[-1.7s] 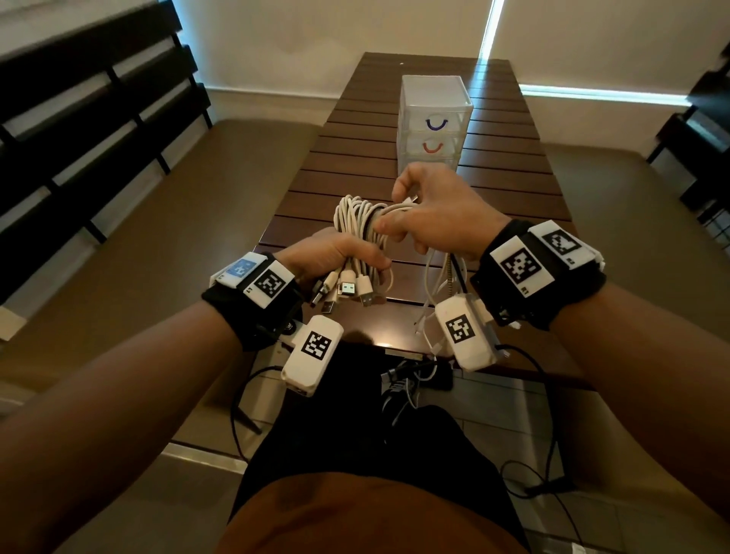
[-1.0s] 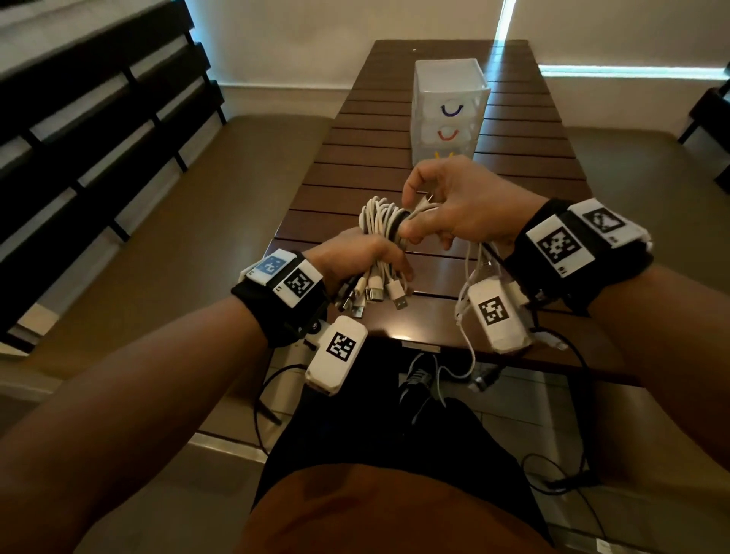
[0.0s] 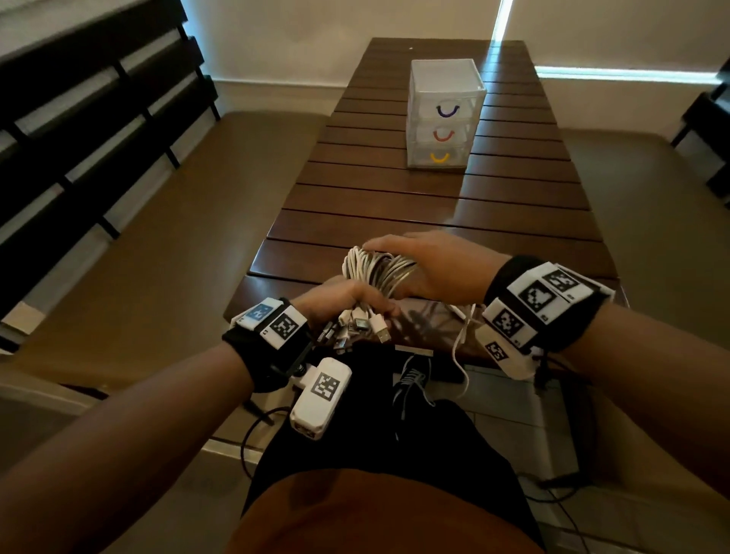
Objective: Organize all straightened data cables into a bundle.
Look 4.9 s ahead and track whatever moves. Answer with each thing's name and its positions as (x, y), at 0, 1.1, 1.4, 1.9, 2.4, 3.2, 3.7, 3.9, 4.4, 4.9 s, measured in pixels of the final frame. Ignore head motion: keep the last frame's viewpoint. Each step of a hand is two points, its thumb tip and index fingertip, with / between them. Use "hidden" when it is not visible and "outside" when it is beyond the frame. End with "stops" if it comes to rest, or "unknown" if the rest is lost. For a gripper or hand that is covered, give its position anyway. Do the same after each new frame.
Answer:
bundle of white data cables: (371, 283) (365, 263) (362, 213) (382, 200) (391, 218) (401, 220) (418, 238) (422, 244) (426, 227) (433, 240)
left hand: (391, 311)/(390, 313) (385, 290)/(392, 275) (391, 223)/(395, 210) (406, 206)/(405, 205) (409, 240)/(410, 232) (437, 237)/(445, 230) (451, 277)/(453, 266) (458, 285)/(454, 274) (456, 265)/(457, 251) (459, 276)/(460, 259)
right hand: (395, 291)/(363, 249) (394, 287)/(401, 267) (423, 295)/(431, 293) (452, 263)/(476, 151) (407, 243)/(396, 222) (435, 155)/(431, 201) (464, 164)/(423, 184) (450, 173)/(409, 217) (478, 138)/(426, 159) (436, 145)/(399, 167)

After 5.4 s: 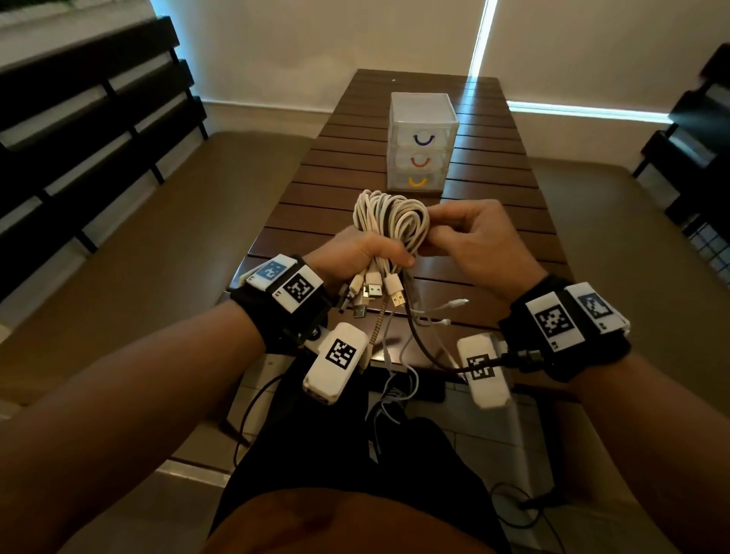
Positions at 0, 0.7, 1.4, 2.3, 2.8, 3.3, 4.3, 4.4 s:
bundle of white data cables: (388, 238) (387, 243) (384, 242) (401, 273) (386, 251) (326, 221) (353, 242) (361, 236)
left hand: (413, 267)/(415, 250) (407, 265)/(421, 249) (412, 239)/(427, 248) (432, 298)/(442, 298) (419, 279)/(429, 262) (360, 227)/(365, 231) (370, 243)/(356, 213) (382, 246)/(369, 213)
right hand: (424, 230)/(405, 214) (407, 231)/(407, 215) (444, 177)/(409, 215) (387, 194)/(385, 228) (388, 166)/(382, 144) (375, 267)/(376, 271) (301, 204)/(336, 225) (317, 190)/(347, 224)

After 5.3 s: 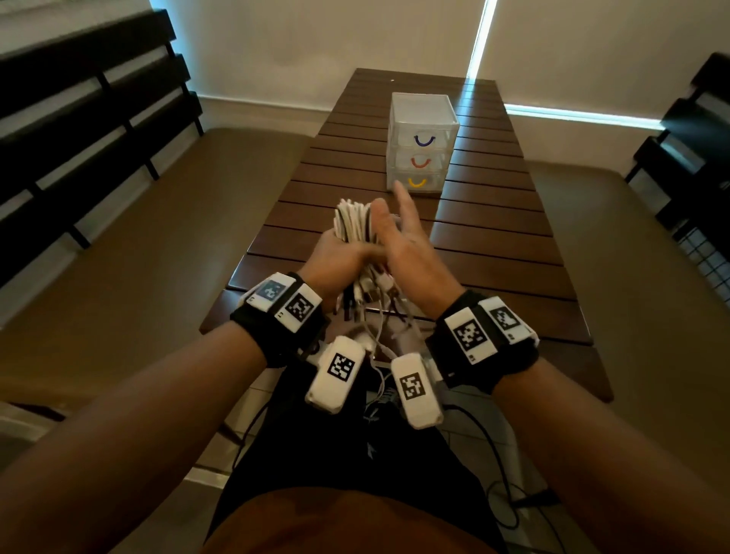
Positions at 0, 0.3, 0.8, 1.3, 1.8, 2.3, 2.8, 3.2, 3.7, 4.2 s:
bundle of white data cables: (356, 246) (332, 224) (337, 229) (326, 231) (317, 234) (318, 220) (323, 235) (333, 237) (340, 243) (360, 244)
left hand: (387, 256)/(391, 240) (367, 224)/(370, 214) (366, 214)/(385, 218) (350, 209)/(346, 225) (338, 215)/(341, 232) (351, 205)/(337, 208) (360, 218)/(363, 242) (363, 225)/(379, 251) (368, 263)/(374, 259) (386, 272)/(389, 258)
right hand: (369, 204)/(391, 185) (351, 281)/(342, 239) (390, 240)/(365, 307) (365, 242)/(357, 285) (356, 281)/(364, 282) (387, 259)/(389, 263) (375, 238)/(357, 230) (351, 219)/(361, 210) (344, 215)/(361, 198) (381, 151)/(345, 178)

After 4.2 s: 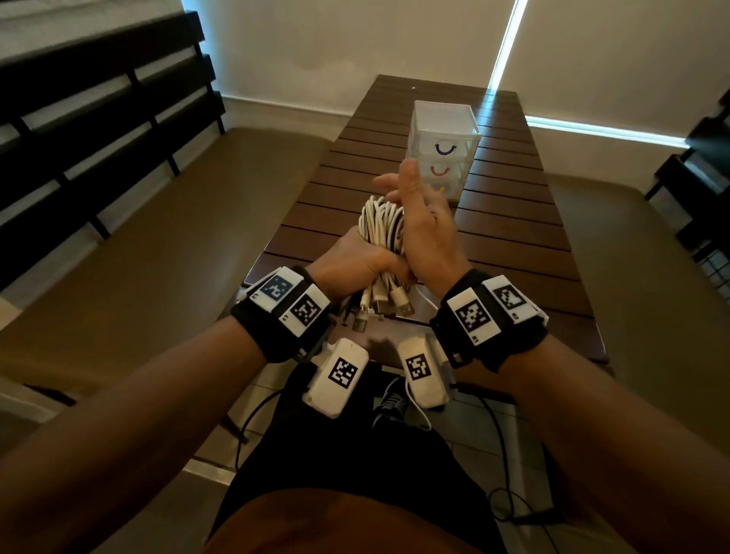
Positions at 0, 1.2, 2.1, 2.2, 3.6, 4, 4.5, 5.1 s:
bundle of white data cables: (381, 249) (350, 236) (311, 228) (327, 236) (373, 246) (378, 254) (331, 242) (365, 286)
left hand: (405, 279)/(409, 265) (385, 242)/(407, 246) (342, 223)/(342, 236) (361, 242)/(355, 253) (398, 258)/(407, 244) (404, 268)/(410, 254) (350, 226)/(362, 237) (400, 272)/(403, 281)
right hand: (409, 159)/(369, 184) (377, 207)/(366, 207) (404, 246)/(395, 248) (405, 217)/(395, 218) (398, 198)/(402, 183) (402, 208)/(381, 204) (399, 311)/(387, 309) (397, 265)/(391, 258)

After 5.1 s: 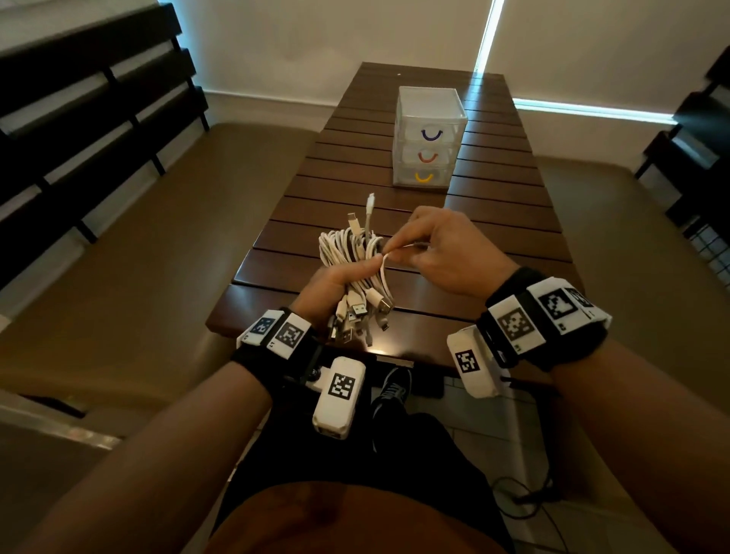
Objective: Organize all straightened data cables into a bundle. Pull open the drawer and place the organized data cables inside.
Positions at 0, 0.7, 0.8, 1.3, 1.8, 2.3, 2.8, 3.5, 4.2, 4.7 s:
bundle of white data cables: (355, 276) (377, 258) (393, 257) (419, 211) (418, 177) (387, 168) (373, 180) (374, 184) (386, 192) (430, 221)
small translucent plastic drawer cabinet: (429, 136) (429, 136) (429, 136) (429, 136) (429, 136) (427, 136) (413, 161) stops
clear drawer with yellow handle: (424, 177) (424, 177) (424, 177) (424, 177) (424, 177) (424, 177) (424, 177) (409, 238) (429, 136) (429, 136)
left hand: (388, 260)/(392, 270) (414, 266)/(413, 262) (420, 268)/(424, 259) (430, 217)/(435, 216) (433, 192)/(434, 183) (404, 182)/(390, 144) (370, 206)/(400, 151) (380, 214)/(400, 151) (392, 213)/(413, 154) (433, 214)/(462, 178)
right hand: (385, 254)/(379, 247) (402, 216)/(398, 220) (410, 202)/(398, 210) (399, 177)/(417, 193) (396, 140)/(417, 161) (437, 140)/(430, 118) (441, 182)/(440, 166) (416, 272)/(405, 265) (436, 194)/(427, 208) (409, 223)/(395, 219)

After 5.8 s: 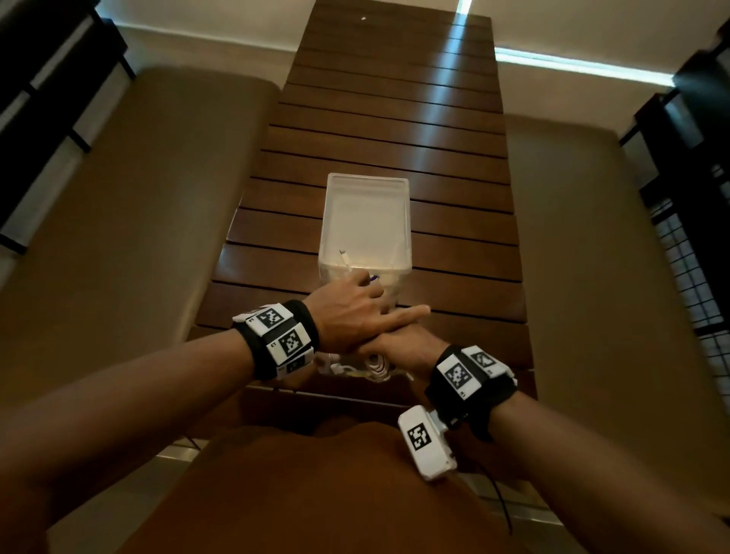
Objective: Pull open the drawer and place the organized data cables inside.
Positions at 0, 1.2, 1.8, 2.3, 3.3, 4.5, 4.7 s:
bundle of white data cables: (365, 356) (386, 325) (363, 319) (357, 325) (373, 342) (361, 339) (361, 339)
left hand: (379, 338)/(422, 296) (371, 348)/(381, 337) (362, 339)/(362, 335) (355, 331)/(338, 318) (392, 315)/(364, 322) (362, 316)/(349, 318) (359, 312)/(350, 316)
right hand: (354, 348)/(363, 322) (362, 347)/(372, 337) (354, 338)/(369, 327) (333, 347)/(380, 326) (400, 360)/(389, 332) (372, 353)/(375, 310) (376, 357)/(375, 311)

